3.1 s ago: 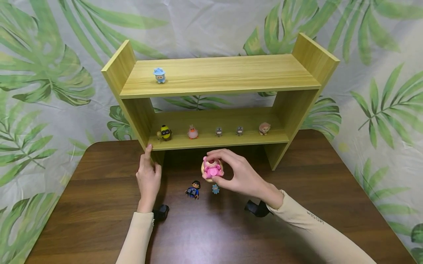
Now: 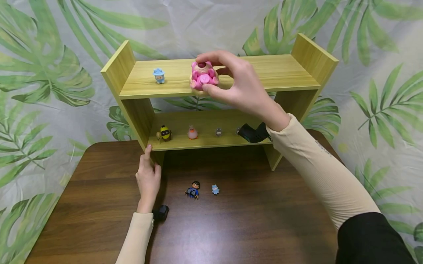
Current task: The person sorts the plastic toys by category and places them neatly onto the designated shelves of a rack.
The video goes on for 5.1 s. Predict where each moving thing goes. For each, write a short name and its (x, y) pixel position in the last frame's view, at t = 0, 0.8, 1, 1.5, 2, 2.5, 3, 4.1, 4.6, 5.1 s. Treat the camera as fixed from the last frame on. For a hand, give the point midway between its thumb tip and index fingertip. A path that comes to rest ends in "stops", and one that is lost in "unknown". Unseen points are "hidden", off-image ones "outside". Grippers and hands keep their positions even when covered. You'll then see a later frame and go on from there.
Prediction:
pink bear toy on a tan base: (204, 77) (194, 70) stops
right hand: (204, 76) (194, 68) (192, 67) (191, 67) (194, 66) (196, 64) (207, 69) (223, 97) (223, 119) (225, 140)

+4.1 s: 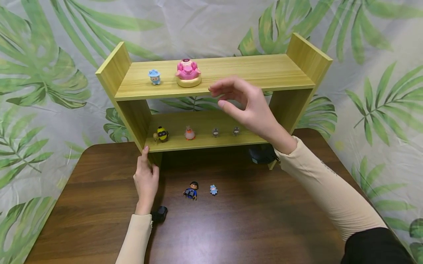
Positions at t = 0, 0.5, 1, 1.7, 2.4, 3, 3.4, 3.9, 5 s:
small light blue figurine: (213, 190) (213, 190) (213, 190) (213, 190) (213, 190) (213, 189) (213, 189) (212, 189) (221, 176)
right hand: (219, 98) (219, 119) (222, 140) (220, 165) (217, 184) (214, 188) (213, 189) (213, 189) (221, 175)

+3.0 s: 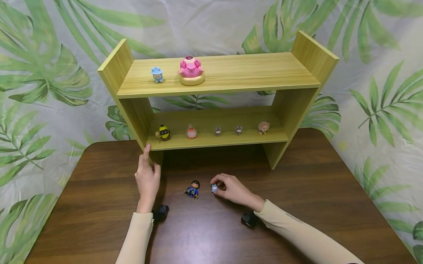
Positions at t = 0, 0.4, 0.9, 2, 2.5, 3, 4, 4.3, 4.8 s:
small light blue figurine: (215, 188) (214, 188) (213, 189) (223, 175) (226, 168) (228, 161) (234, 140) (238, 132) (240, 123)
right hand: (215, 187) (215, 188) (215, 189) (223, 175) (226, 168) (229, 160) (234, 140) (237, 132) (241, 121)

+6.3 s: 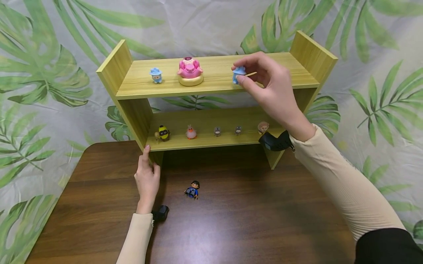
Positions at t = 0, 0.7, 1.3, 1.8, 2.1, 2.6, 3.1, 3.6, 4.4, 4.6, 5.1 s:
small light blue figurine: (238, 75) (231, 68) (229, 70) stops
right hand: (239, 74) (231, 66) (228, 68) (230, 68) (234, 67) (245, 68) (244, 86) (235, 111) (221, 142) (218, 150) (212, 163)

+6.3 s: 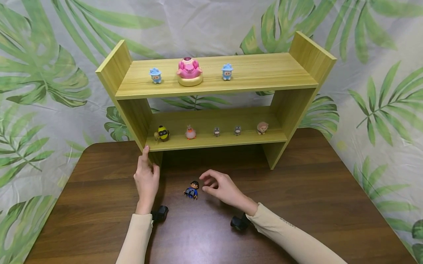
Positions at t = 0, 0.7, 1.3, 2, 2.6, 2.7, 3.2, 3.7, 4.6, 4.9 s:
toy man in blue shirt and black cap: (192, 190) (192, 190) (192, 189) (195, 188) (202, 185) (204, 185) (212, 180) (222, 175) (234, 163) (239, 156)
right hand: (205, 183) (198, 186) (195, 186) (197, 186) (204, 182) (205, 182) (213, 178) (223, 171) (236, 160) (241, 155)

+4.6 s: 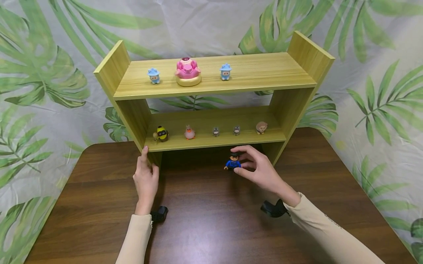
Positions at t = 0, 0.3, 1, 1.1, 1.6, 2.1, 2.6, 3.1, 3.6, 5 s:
toy man in blue shirt and black cap: (233, 163) (238, 156) (246, 142) (248, 140) (255, 128) (258, 119) (264, 102) (269, 82) (267, 70) (260, 64)
right hand: (236, 160) (240, 154) (250, 140) (251, 139) (260, 126) (262, 116) (270, 100) (275, 80) (272, 66) (263, 62)

